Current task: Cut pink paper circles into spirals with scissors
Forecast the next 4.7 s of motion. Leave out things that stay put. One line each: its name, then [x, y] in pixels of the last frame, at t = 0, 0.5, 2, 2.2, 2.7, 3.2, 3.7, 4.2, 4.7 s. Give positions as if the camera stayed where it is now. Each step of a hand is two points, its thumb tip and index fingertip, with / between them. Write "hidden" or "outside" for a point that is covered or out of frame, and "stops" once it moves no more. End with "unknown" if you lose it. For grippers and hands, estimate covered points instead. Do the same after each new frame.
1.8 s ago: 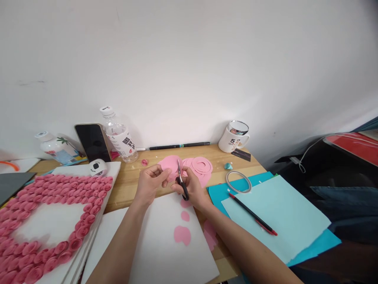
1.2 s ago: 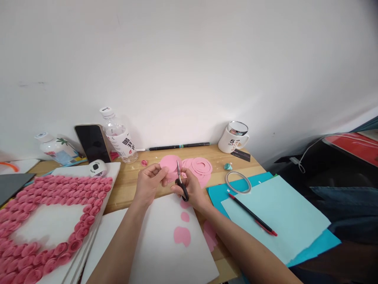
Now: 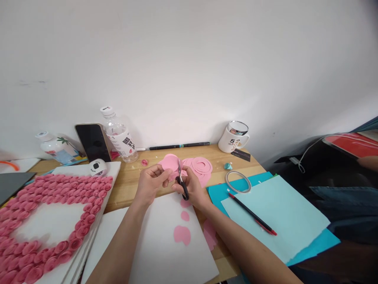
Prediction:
right hand: [170, 188]/[177, 171] [169, 191]/[175, 172] [169, 191]/[172, 183] [169, 190]/[173, 182] [168, 193]/[173, 182] [170, 192]/[175, 181] [170, 190]/[174, 182] [169, 191]/[174, 184] [170, 192]/[175, 181]

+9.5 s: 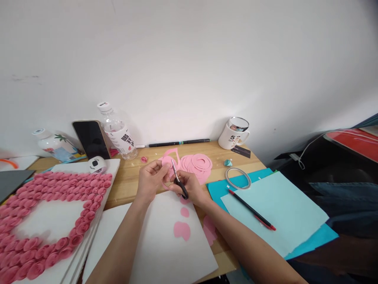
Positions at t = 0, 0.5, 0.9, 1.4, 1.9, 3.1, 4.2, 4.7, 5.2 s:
black-handled scissors: [178, 181] [179, 179] [188, 171] [186, 172] [185, 173] [214, 159] [220, 157] [196, 165] [197, 163]
pink paper circle: [169, 163] [170, 163] [170, 177] [171, 180] [170, 180] [210, 147] [202, 153] stops
pink paper circle: hidden hidden [166, 164] [166, 164] [166, 164] [166, 164] [166, 166] [169, 157] [176, 158]
left hand: [170, 165]/[167, 172] [172, 169]/[167, 178] [173, 181]/[168, 186] [165, 171]/[162, 173] [164, 173]/[165, 178] [170, 175]/[166, 172] [166, 176]/[167, 180] [161, 162]/[162, 162] [168, 163]/[166, 163]
right hand: [168, 189]/[174, 184] [168, 189]/[173, 181] [177, 172]/[182, 171] [181, 173]/[184, 167] [174, 177]/[180, 170] [215, 149]/[218, 155] [210, 153]/[218, 153] [185, 166]/[189, 160] [185, 165]/[191, 160]

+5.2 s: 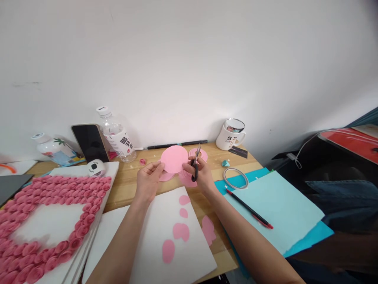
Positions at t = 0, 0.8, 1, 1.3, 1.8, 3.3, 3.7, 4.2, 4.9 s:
black-handled scissors: [196, 164] [178, 181] [180, 180] stops
pink paper circle: [174, 159] [160, 154] [165, 156] [165, 157] [165, 158] [166, 156] stops
left hand: [167, 164]/[165, 165] [166, 165]/[166, 168] [170, 167]/[169, 172] [172, 168]/[170, 174] [172, 168]/[171, 174] [171, 168]/[169, 176] [172, 169]/[169, 176] [172, 168]/[168, 175] [169, 165]/[168, 170]
right hand: [184, 167]/[189, 161] [167, 193]/[168, 177] [169, 189]/[171, 176] [170, 187]/[172, 177] [171, 183]/[173, 178] [171, 181]/[175, 180] [172, 181]/[177, 175] [173, 181]/[177, 176] [170, 182]/[175, 179]

